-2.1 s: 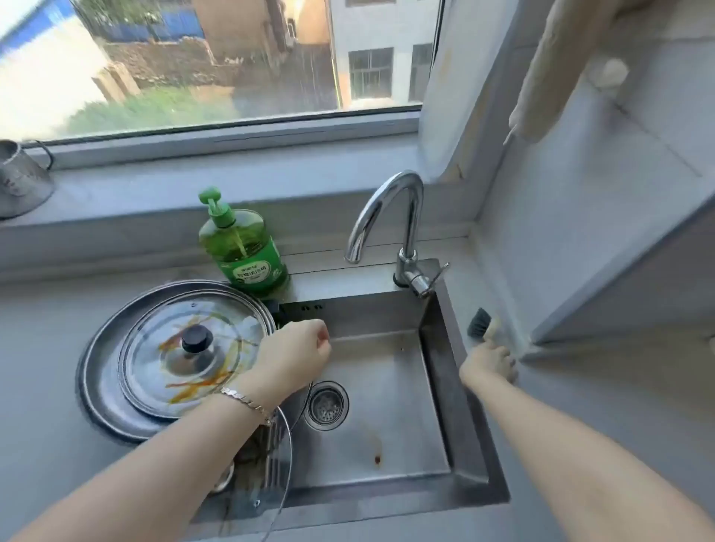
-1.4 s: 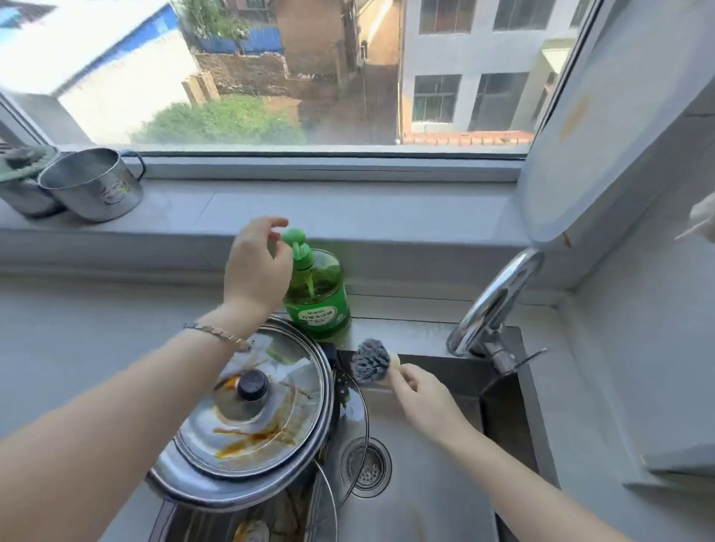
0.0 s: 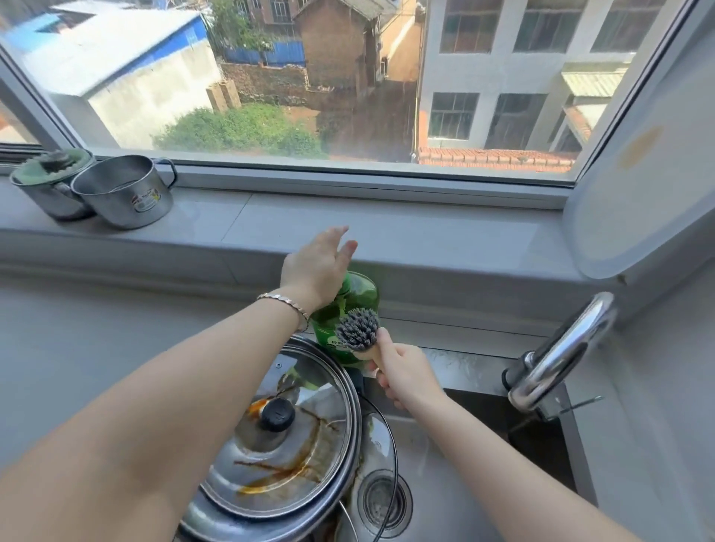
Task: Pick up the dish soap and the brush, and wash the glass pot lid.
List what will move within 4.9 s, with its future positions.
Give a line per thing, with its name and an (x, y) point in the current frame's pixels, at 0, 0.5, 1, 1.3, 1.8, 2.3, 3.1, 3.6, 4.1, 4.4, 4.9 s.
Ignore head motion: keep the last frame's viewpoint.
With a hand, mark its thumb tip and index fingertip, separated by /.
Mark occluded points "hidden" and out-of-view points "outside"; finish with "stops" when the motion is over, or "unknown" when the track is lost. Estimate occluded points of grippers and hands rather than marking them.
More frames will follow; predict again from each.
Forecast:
dish brush with gray bristles and long beige handle: (362, 338) (420, 462) (425, 498) (432, 498) (496, 500) (504, 539) outside outside outside outside (501, 531)
glass pot lid with black knob: (275, 430) (275, 430) (278, 422) (280, 424) (296, 442) (455, 511) outside (436, 532) (431, 534) outside outside
left hand: (352, 239)/(345, 224) (223, 455)/(189, 458) (221, 442)/(216, 456) (208, 422)/(232, 434) (210, 422)/(254, 429) (354, 470)/(404, 481) (365, 515)/(402, 515) (342, 497)/(387, 517) (340, 504)/(381, 507) (344, 501)/(382, 525) (363, 515)/outside
right hand: (379, 325)/(369, 368) (438, 444)/(447, 508) (442, 480)/outside (448, 484)/outside (506, 516)/(482, 518) outside/(514, 523) outside outside outside outside (500, 535)/(503, 473)

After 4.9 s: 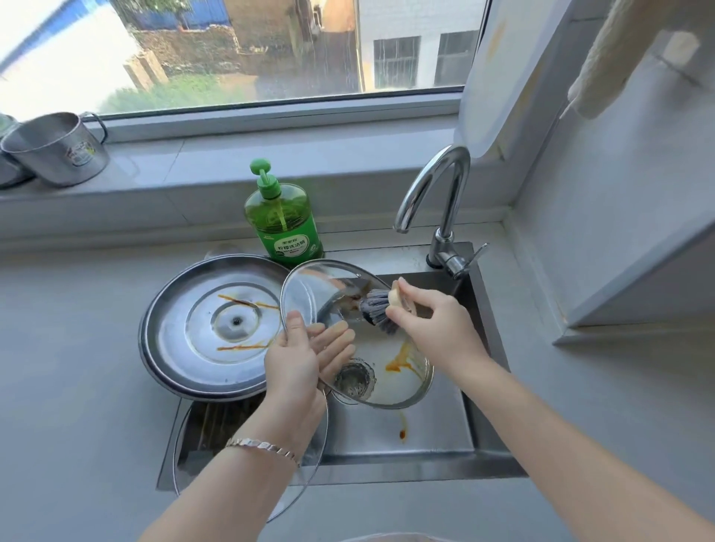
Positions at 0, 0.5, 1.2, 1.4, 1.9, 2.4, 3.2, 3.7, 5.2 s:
dish brush with gray bristles and long beige handle: (391, 306) (412, 327) (393, 315) (409, 311) (426, 316) (409, 351) (402, 366) (461, 339) (392, 339)
glass pot lid with black knob: (356, 333) (355, 324) (367, 339) (367, 342) (380, 347) (364, 343) (351, 334) (353, 333) (372, 329)
left hand: (293, 307)/(321, 324) (302, 289)/(324, 314) (325, 295)/(341, 322) (323, 295)/(339, 322) (315, 303)/(339, 325) (303, 306)/(325, 326) (286, 300)/(305, 318) (281, 292)/(304, 311) (317, 302)/(362, 310)
right hand: (387, 303)/(393, 275) (406, 326)/(410, 296) (394, 323)/(394, 287) (407, 313)/(409, 284) (426, 319)/(430, 288) (407, 361)/(408, 323) (402, 381)/(397, 341) (453, 351)/(459, 312) (385, 336)/(389, 299)

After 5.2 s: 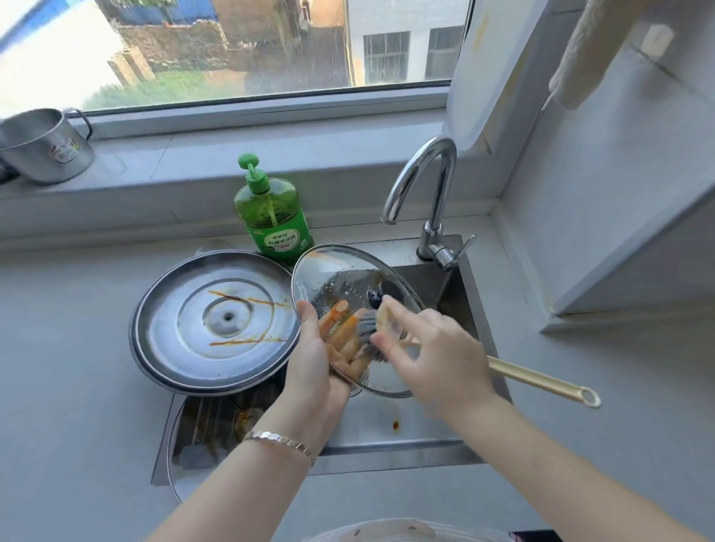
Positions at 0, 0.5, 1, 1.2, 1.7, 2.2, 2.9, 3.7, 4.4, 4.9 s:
dish brush with gray bristles and long beige handle: (381, 327) (378, 349) (381, 349) (407, 332) (438, 310) (435, 298) (423, 295) (393, 310) (389, 273) (355, 319)
glass pot lid with black knob: (362, 318) (350, 313) (341, 307) (343, 308) (350, 314) (362, 330) (371, 337) (387, 358) (402, 378) (393, 379)
left hand: (306, 293)/(351, 300) (278, 290)/(329, 297) (268, 288)/(317, 296) (271, 289)/(320, 298) (273, 291)/(328, 301) (281, 299)/(336, 314) (301, 291)/(348, 317) (364, 362)/(369, 340) (385, 381)/(385, 356) (379, 377)/(387, 355)
right hand: (374, 325)/(378, 289) (367, 359)/(371, 326) (370, 362)/(371, 325) (397, 335)/(400, 314) (425, 305)/(430, 287) (425, 292)/(429, 273) (414, 299)/(416, 276) (386, 318)/(386, 278) (377, 275)/(380, 240) (342, 337)/(337, 287)

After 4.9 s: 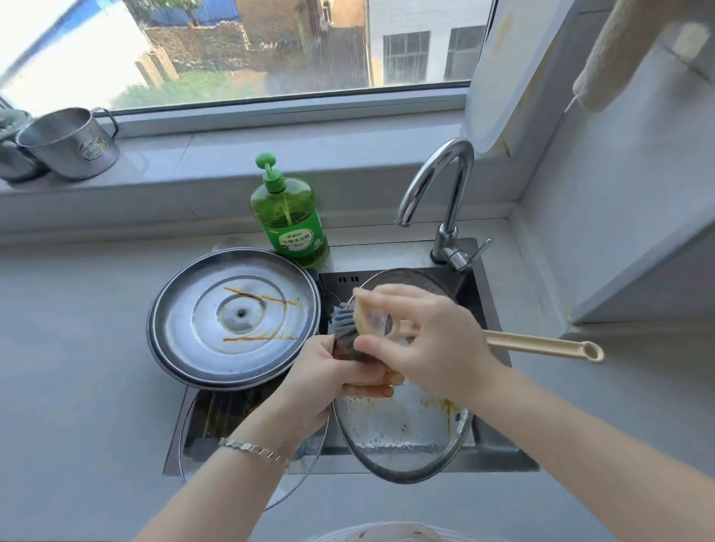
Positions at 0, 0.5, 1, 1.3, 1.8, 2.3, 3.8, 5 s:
dish brush with gray bristles and long beige handle: (365, 321) (452, 306) (466, 331) (456, 338) (502, 280) (493, 323) (442, 316) (404, 274)
glass pot lid with black knob: (402, 382) (407, 378) (388, 333) (377, 328) (380, 313) (395, 347) (416, 376) (414, 372)
left hand: (388, 380)/(396, 357) (390, 381)/(391, 352) (356, 337)/(365, 313) (342, 330)/(353, 310) (370, 359)/(357, 373) (392, 425)/(379, 323) (371, 422)/(378, 325) (353, 411)/(372, 314)
right hand: (352, 338)/(348, 288) (444, 309)/(448, 279) (459, 332)/(466, 301) (447, 343)/(457, 311) (460, 271)/(456, 298) (449, 365)/(452, 352) (426, 321)/(436, 282) (391, 291)/(402, 243)

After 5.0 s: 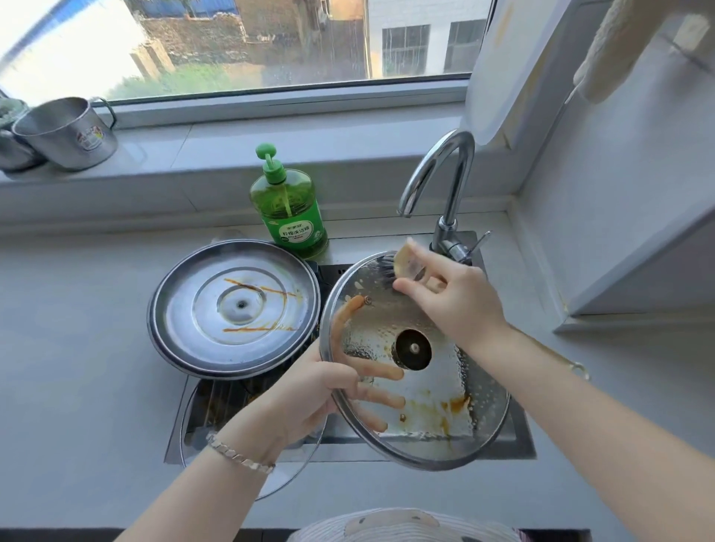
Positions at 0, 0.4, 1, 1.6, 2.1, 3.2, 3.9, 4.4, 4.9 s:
dish brush with gray bristles and long beige handle: (406, 264) (412, 253) (433, 329) (439, 312) (417, 355) (412, 392) (376, 256) (355, 316) (372, 392)
glass pot lid with black knob: (414, 359) (404, 340) (385, 330) (371, 316) (369, 318) (377, 333) (417, 343) (418, 364) (389, 334)
left hand: (355, 397)/(373, 302) (350, 389)/(363, 289) (363, 381)/(353, 282) (343, 372)/(335, 274) (338, 373)/(329, 279) (341, 330)/(338, 290) (366, 335)/(361, 291) (351, 394)/(388, 314) (328, 388)/(342, 276)
right hand: (392, 281)/(403, 233) (402, 263)/(419, 221) (425, 333)/(433, 294) (426, 322)/(431, 282) (413, 369)/(402, 319) (408, 408)/(377, 373) (359, 267)/(356, 222) (345, 341)/(332, 285) (375, 420)/(343, 366)

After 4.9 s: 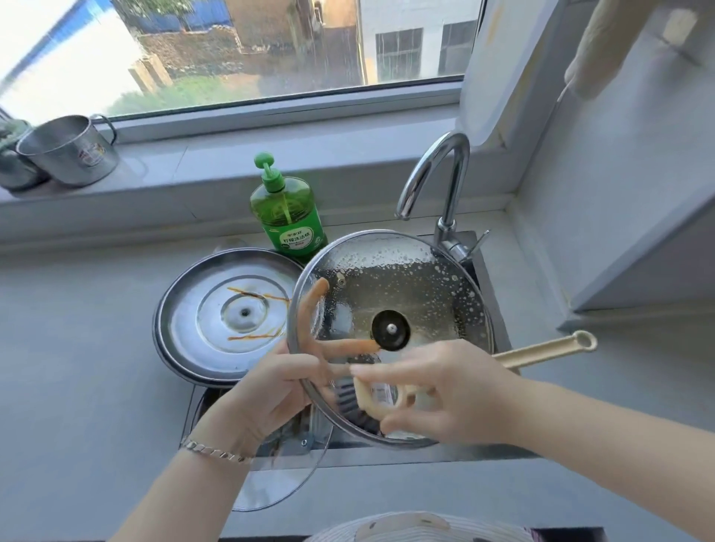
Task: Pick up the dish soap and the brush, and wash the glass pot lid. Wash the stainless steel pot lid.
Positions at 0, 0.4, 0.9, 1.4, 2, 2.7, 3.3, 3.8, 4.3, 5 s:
dish brush with gray bristles and long beige handle: (375, 394) (406, 343) (480, 339) (483, 331) (464, 347) (365, 260) (287, 210) (286, 204) (298, 229) (270, 306)
glass pot lid with black knob: (391, 336) (390, 356) (402, 354) (423, 338) (424, 349) stops
left hand: (332, 392)/(342, 281) (345, 388)/(348, 294) (369, 367)/(360, 312) (367, 322)/(360, 310) (365, 309)/(372, 304) (291, 214)/(295, 192) (280, 148)/(284, 173) (278, 145)/(280, 166) (253, 146)/(241, 142) (201, 357)/(200, 359)
right hand: (380, 422)/(346, 370) (404, 359)/(389, 315) (447, 358)/(462, 370) (449, 353)/(456, 353) (451, 362)/(454, 367) (367, 281)/(368, 277) (292, 202)/(289, 220) (294, 198)/(293, 217) (305, 216)/(307, 238) (278, 300)/(293, 315)

